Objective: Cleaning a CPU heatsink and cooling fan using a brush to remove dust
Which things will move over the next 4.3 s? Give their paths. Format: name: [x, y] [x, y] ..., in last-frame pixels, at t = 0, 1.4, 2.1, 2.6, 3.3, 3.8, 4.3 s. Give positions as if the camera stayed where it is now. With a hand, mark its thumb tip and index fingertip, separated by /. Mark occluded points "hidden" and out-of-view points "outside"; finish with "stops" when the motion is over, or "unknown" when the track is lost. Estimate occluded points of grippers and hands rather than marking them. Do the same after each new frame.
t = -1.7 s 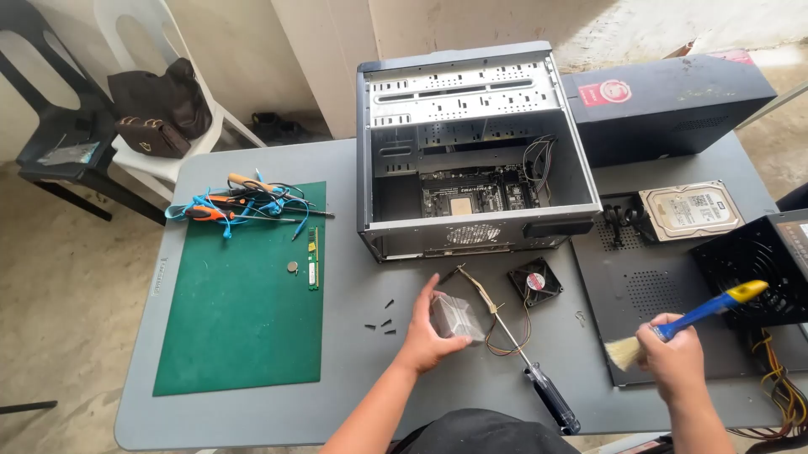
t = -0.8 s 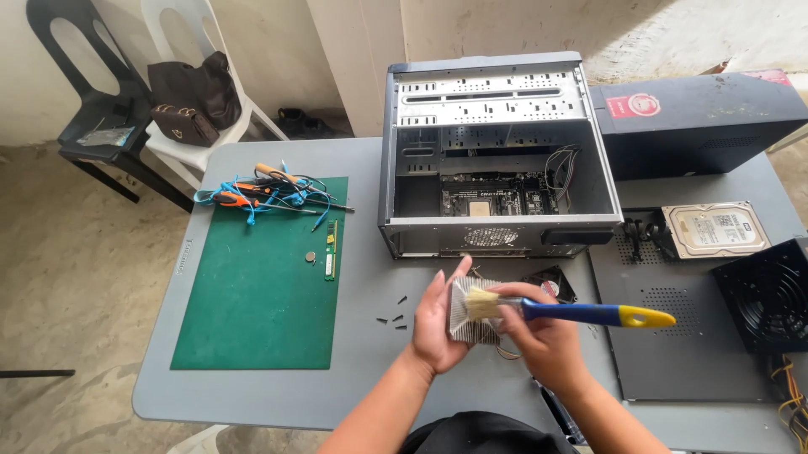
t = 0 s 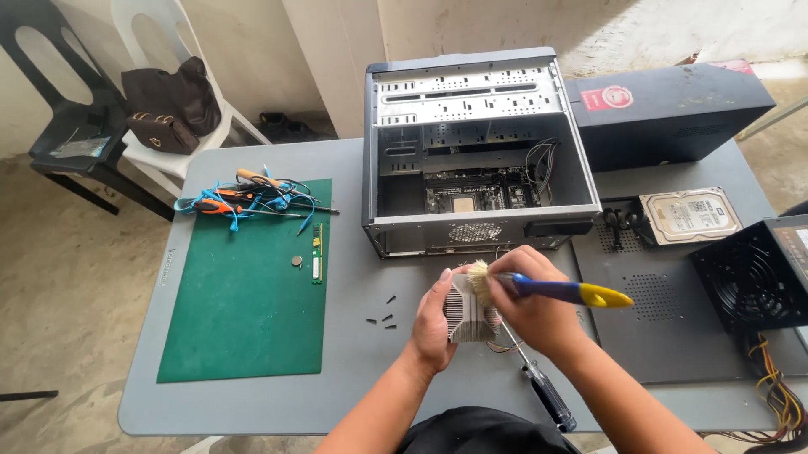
silver finned CPU heatsink: [468, 309] [455, 301] [457, 312] [461, 308] [475, 324] [480, 321] [472, 314]
blue and yellow paintbrush: [550, 289] [517, 346] [528, 367] [521, 400] [579, 373] [602, 366] [577, 375]
left hand: [450, 272]/[481, 266] [436, 266]/[471, 268] [458, 263]/[482, 289] [462, 269]/[475, 294] [504, 331]/[508, 310] [499, 336]/[498, 300] [457, 317]/[483, 303]
right hand: [493, 279]/[491, 277] [473, 302]/[464, 298] [474, 320]/[466, 304] [461, 348]/[454, 350] [505, 332]/[495, 327] [513, 312]/[513, 302] [507, 317]/[505, 306]

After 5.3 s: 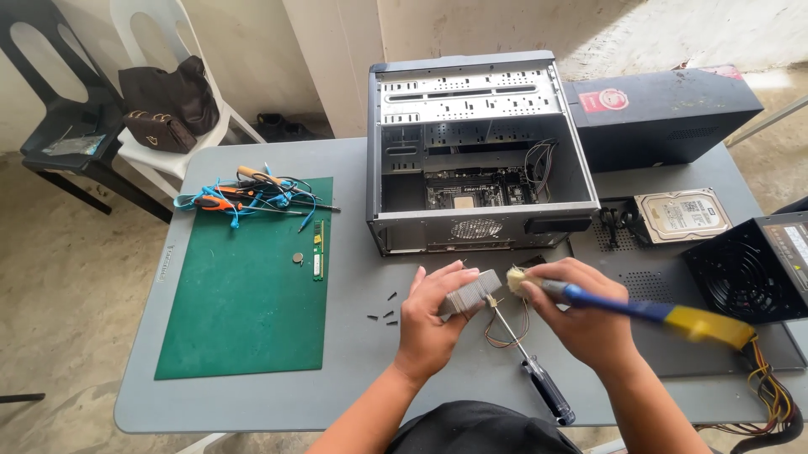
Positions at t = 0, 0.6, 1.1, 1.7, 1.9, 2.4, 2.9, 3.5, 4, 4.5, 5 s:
silver finned CPU heatsink: [470, 294] [469, 294] [470, 316] [467, 322] [471, 311] [467, 301] [475, 298] [477, 307] [471, 306] [473, 312] [475, 317]
blue and yellow paintbrush: [616, 305] [547, 299] [549, 370] [551, 373] [540, 401] [535, 379] [548, 374] [547, 362] [527, 403] [538, 396] [588, 374]
left hand: [483, 305]/[475, 278] [456, 279]/[461, 277] [470, 281]/[476, 294] [462, 284]/[433, 315] [459, 277]/[443, 311] [447, 271]/[460, 297] [456, 267]/[469, 292] [459, 275]/[467, 301] [454, 270]/[440, 305] [463, 276]/[452, 309] [471, 274]/[455, 308]
right hand: [522, 286]/[528, 279] [501, 308]/[496, 305] [508, 313]/[495, 308] [500, 327]/[491, 319] [488, 342]/[481, 337] [495, 317]/[496, 311] [500, 314]/[502, 308] [490, 314]/[492, 310] [484, 349]/[477, 354] [481, 343]/[477, 346] [497, 323]/[503, 319]

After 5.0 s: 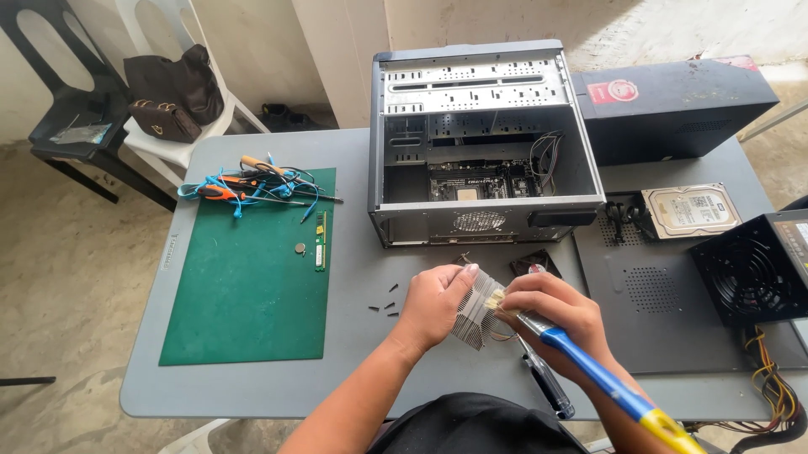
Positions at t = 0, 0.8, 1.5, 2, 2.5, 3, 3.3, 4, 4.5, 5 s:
silver finned CPU heatsink: [477, 309] [477, 314] [483, 321] [483, 317] [482, 316] [479, 314] [482, 310] [482, 318] [487, 320] [490, 324]
blue and yellow paintbrush: [590, 368] [605, 374] [561, 406] [554, 409] [568, 409] [571, 401] [555, 406] [577, 394] [552, 403] [576, 399]
left hand: [474, 266]/[456, 301] [452, 284]/[498, 278] [469, 290]/[506, 295] [460, 295]/[491, 270] [466, 287]/[488, 285] [463, 280]/[492, 295] [469, 284]/[482, 270] [462, 278]/[503, 294] [466, 276]/[503, 312] [471, 278]/[502, 324]
right hand: [498, 315]/[504, 312] [502, 324]/[508, 313] [499, 341]/[496, 337] [496, 340]/[497, 342] [507, 351]/[508, 351] [496, 359]/[494, 357] [526, 354]/[497, 351] [512, 336]/[512, 331] stops

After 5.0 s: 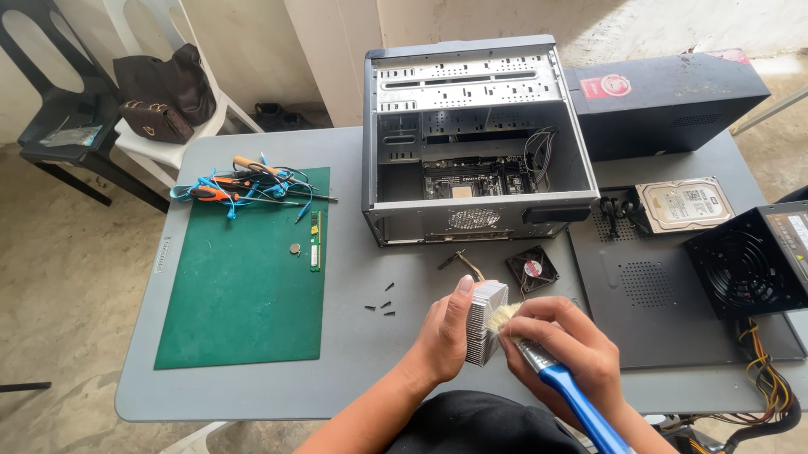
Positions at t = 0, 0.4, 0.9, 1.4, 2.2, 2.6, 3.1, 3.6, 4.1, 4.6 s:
silver finned CPU heatsink: [485, 322] [482, 320] [483, 319] [480, 315] [477, 317] [478, 326] [477, 325] [475, 322] [465, 312] [454, 310]
blue and yellow paintbrush: [571, 395] [566, 395] [575, 387] [567, 382] [563, 377] [590, 389] [599, 365] [585, 392] [549, 405] [539, 414]
left hand: [465, 276]/[497, 321] [463, 279]/[498, 308] [468, 279]/[488, 312] [463, 276]/[485, 305] [456, 278]/[494, 292] [457, 278]/[500, 318] [448, 283]/[507, 285] [441, 276]/[511, 286] [428, 275]/[493, 277] [412, 272]/[481, 280]
right hand: [501, 333]/[505, 333] [495, 336]/[499, 335] [496, 333]/[502, 332] [497, 330]/[514, 332] [495, 329]/[513, 331] [495, 353]/[502, 350] [517, 318]/[523, 318] [522, 328]/[525, 334] [492, 356]/[491, 358] [487, 371]/[482, 377]

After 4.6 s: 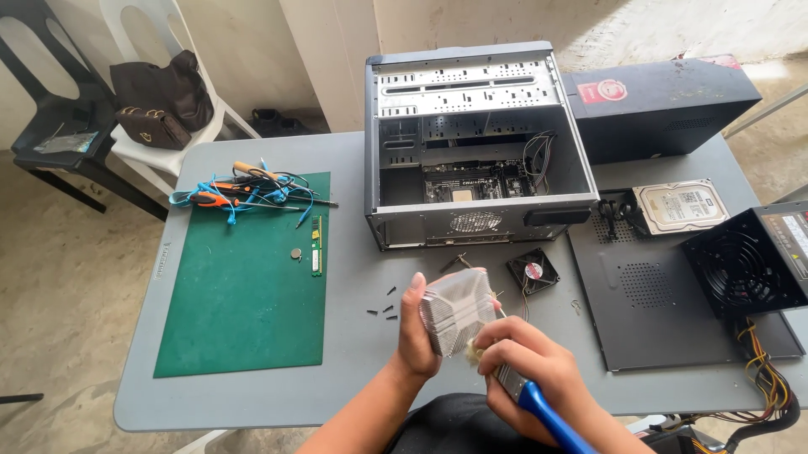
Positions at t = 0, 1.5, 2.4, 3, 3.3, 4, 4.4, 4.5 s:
silver finned CPU heatsink: [458, 311] [455, 308] [462, 325] [461, 330] [460, 331] [460, 319] stops
blue and yellow paintbrush: [545, 412] [596, 367] [532, 390] [544, 367] [568, 363] [545, 371] [622, 340] [625, 343]
left hand: [416, 274]/[484, 281] [430, 271]/[481, 294] [446, 280]/[487, 298] [433, 288]/[491, 301] [443, 291]/[496, 300] [438, 280]/[490, 284] [459, 300]/[462, 294] [458, 302]/[447, 292]
right hand: [493, 371]/[489, 377] [472, 346]/[480, 348] [481, 344]/[478, 333] [492, 319]/[492, 312] [486, 321]/[485, 317] [495, 320]/[488, 313] [517, 312]/[512, 297] [529, 307]/[532, 291]

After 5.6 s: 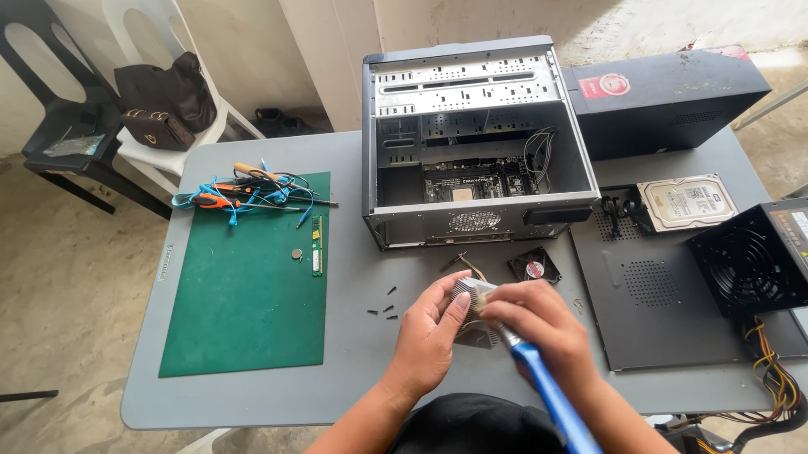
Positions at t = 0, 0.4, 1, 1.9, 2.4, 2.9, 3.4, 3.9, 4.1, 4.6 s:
silver finned CPU heatsink: [475, 311] [487, 304] [482, 292] [476, 330] [473, 334] [401, 321] [360, 345] stops
blue and yellow paintbrush: [542, 378] [532, 388] [549, 381] [548, 386] [531, 411] [583, 315] [525, 268] [531, 276] [534, 279] [649, 377]
small black cooling fan: [534, 267] [534, 267] [534, 267] [534, 267] [534, 267] [534, 267] [536, 271] [497, 303] [477, 299] [489, 309]
left hand: [465, 297]/[471, 275] [479, 296]/[484, 272] [464, 280]/[466, 261] [475, 289]/[469, 313] [473, 299]/[453, 317] [394, 298]/[397, 298] [346, 323]/[346, 318] [477, 338]/[449, 280] [488, 340]/[503, 292] [460, 289]/[517, 305]
right hand: [495, 318]/[485, 314] [490, 322]/[483, 319] [478, 328]/[476, 332] [488, 343]/[480, 347] [487, 363]/[474, 373] [537, 300]/[541, 304] [520, 296]/[556, 269] [490, 345]/[516, 282] [503, 336]/[519, 293] [592, 340]/[528, 347]

